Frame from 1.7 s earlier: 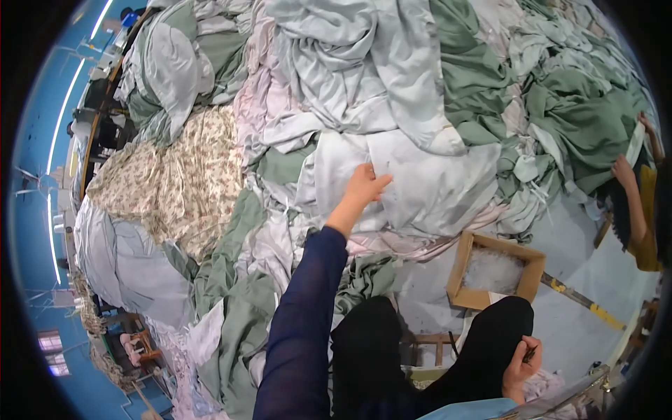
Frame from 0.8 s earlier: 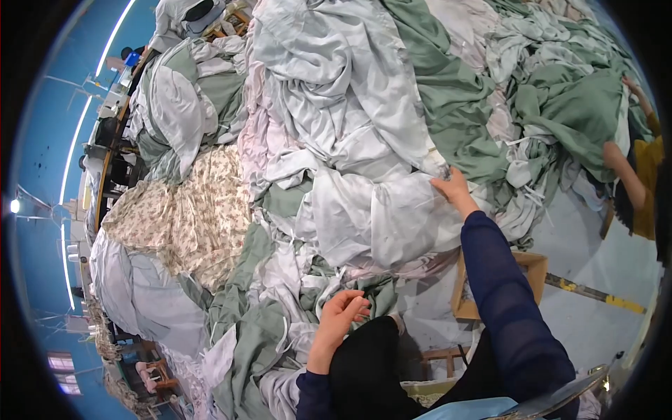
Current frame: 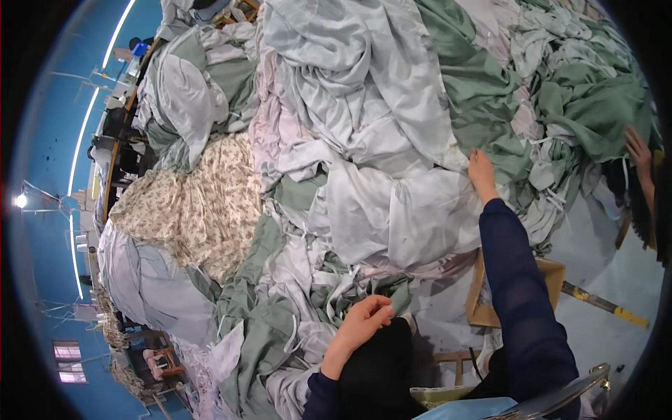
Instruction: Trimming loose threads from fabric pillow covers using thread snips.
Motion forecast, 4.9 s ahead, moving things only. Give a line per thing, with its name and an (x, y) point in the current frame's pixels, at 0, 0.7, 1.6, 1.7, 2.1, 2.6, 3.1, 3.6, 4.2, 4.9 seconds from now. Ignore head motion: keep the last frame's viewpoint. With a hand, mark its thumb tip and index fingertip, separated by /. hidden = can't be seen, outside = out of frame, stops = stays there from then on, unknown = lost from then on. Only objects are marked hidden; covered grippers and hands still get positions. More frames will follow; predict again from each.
green and pale grey fabric cover: (378, 131) (398, 123) (439, 346) (450, 338) outside outside outside outside outside outside
black metal thread snips: (475, 177) (471, 185) outside outside outside outside outside outside outside outside
left hand: (391, 308)/(394, 302) (379, 289)/(382, 286) (484, 353)/(461, 339) (476, 351)/(461, 334) (145, 375)/(155, 337) outside/(306, 417) outside outside outside outside
right hand: (474, 150)/(477, 153) (447, 184)/(446, 188) outside outside outside outside outside outside outside outside

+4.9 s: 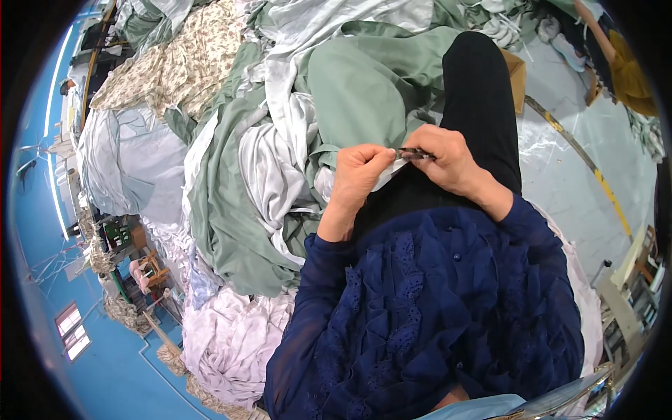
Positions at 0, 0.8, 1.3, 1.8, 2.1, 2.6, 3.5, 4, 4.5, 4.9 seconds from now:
green and pale grey fabric cover: (365, 92) (375, 83) (335, 83) (333, 61) (337, 60) (324, 66) (330, 52) (333, 60) stops
black metal thread snips: (416, 154) (416, 117) (382, 38) (361, 86) (359, 89) (351, 85) (365, 68) (359, 77) (357, 86) (349, 94)
left hand: (390, 152)/(393, 158) (299, 149)/(303, 147) (285, 157)/(288, 158) (367, 112)/(330, 91) (376, 112)/(332, 88) (359, 104)/(349, 92) (338, 88)/(340, 93) (333, 101)/(329, 104) (337, 105)/(334, 106) (337, 109)/(333, 108)
right hand: (413, 155)/(411, 149) (410, 124)/(406, 100) (369, 45)/(373, 40) (360, 91)/(351, 76) (372, 89)/(365, 81) (357, 88)/(361, 83) (357, 72)/(349, 71) (357, 80)/(348, 73) (356, 92)/(346, 78) (360, 99)/(346, 84)

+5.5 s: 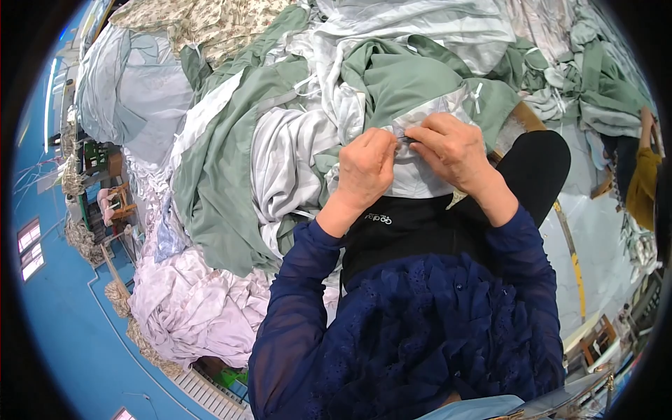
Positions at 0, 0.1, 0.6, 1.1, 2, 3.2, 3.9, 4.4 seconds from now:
black metal thread snips: (410, 139) (410, 138) (410, 141) (396, 142) (422, 134) (395, 142) (394, 145) (393, 147)
left hand: (390, 145)/(390, 145) (391, 146)/(390, 146) (380, 142)/(380, 145) (378, 144)/(376, 147) (385, 143)/(388, 138) (372, 148)/(374, 150) (379, 157)/(379, 155) (378, 160)/(378, 161)
right hand: (419, 146)/(413, 131) (419, 147)/(413, 132) (420, 150)/(415, 132) (408, 152)/(401, 134) (418, 144)/(417, 125) (402, 150)/(397, 132) (405, 156)/(402, 139) (406, 158)/(402, 142)

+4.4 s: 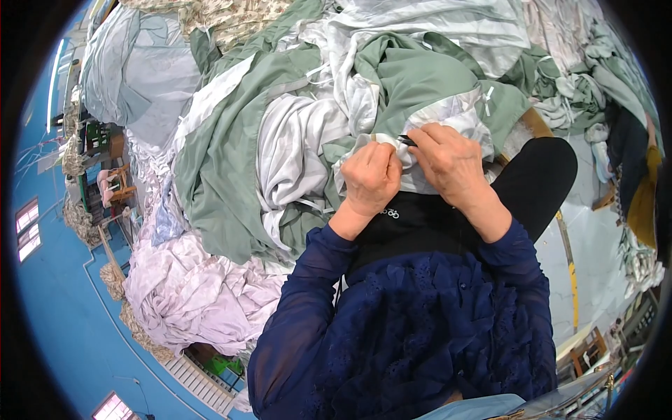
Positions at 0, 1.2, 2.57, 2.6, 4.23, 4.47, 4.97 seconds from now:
black metal thread snips: (406, 141) (391, 150) (386, 146) (386, 146) (521, 110) (579, 130) hidden
left hand: (389, 153)/(389, 155) (367, 148)/(366, 151) (359, 139)/(365, 143) (359, 139)/(365, 143) (420, 119)/(427, 125) (532, 116)/(530, 119) (536, 147)/(544, 137)
right hand: (419, 153)/(416, 137) (403, 162)/(399, 145) (397, 155)/(393, 138) (397, 155)/(393, 137) (514, 118)/(516, 104) (576, 132)/(575, 123) (591, 161)/(587, 153)

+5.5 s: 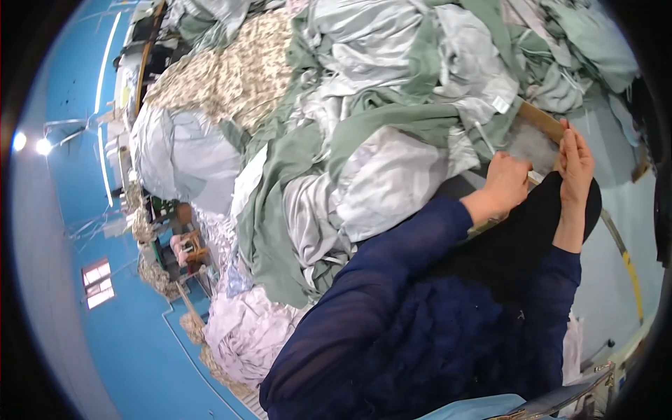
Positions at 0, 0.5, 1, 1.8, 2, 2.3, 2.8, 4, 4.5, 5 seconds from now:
green and pale grey fabric cover: (388, 142) (378, 146) (385, 142) (387, 123) (386, 124) (386, 124) (388, 125) (390, 131) stops
black metal thread snips: hidden hidden (402, 148) (392, 157) (391, 157) (391, 157) (403, 152) (406, 158) (399, 171) (415, 174)
left hand: (519, 182)/(523, 168) (350, 196)/(336, 185) (356, 196)/(351, 189) (371, 162)/(361, 153) (370, 161)/(362, 153) unknown
right hand: (566, 131)/(561, 120) (452, 150)/(448, 148) (387, 158)/(389, 141) (390, 162)/(389, 147) (389, 161)/(387, 149) (390, 160)/(387, 148) (397, 155)/(395, 145) (396, 167)/(400, 159) (390, 176)/(391, 168) (399, 173)/(403, 171)

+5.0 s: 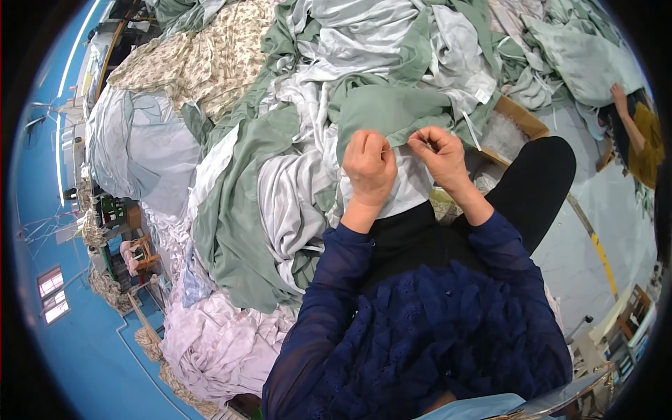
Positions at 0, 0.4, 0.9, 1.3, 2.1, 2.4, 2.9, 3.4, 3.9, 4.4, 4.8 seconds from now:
green and pale grey fabric cover: (391, 113) (391, 113) (391, 113) (392, 114) (379, 133) (377, 135) (373, 133) (370, 127) (372, 119) (379, 121) (382, 123)
black metal thread snips: (428, 144) (421, 141) (421, 141) (415, 142) (433, 123) (441, 112) (434, 107) (429, 116) (402, 148) (401, 154) (419, 140)
left hand: (383, 148)/(382, 147) (387, 148)/(385, 149) (389, 151)/(390, 151) (389, 151)/(391, 151) (354, 176)/(348, 166) (341, 183)/(337, 176) (324, 166)/(323, 167) (349, 156)/(343, 155) (375, 139)/(374, 153) (378, 144)/(377, 160) (374, 144)/(371, 163)
right hand: (412, 142)/(415, 140) (411, 142)/(412, 137) (412, 144)/(414, 142) (407, 144)/(407, 142) (424, 126)/(428, 125) (429, 118)/(434, 122) (421, 112)/(426, 114) (414, 113)/(418, 109) (390, 154)/(390, 143) (390, 157)/(394, 153) (408, 142)/(413, 145)

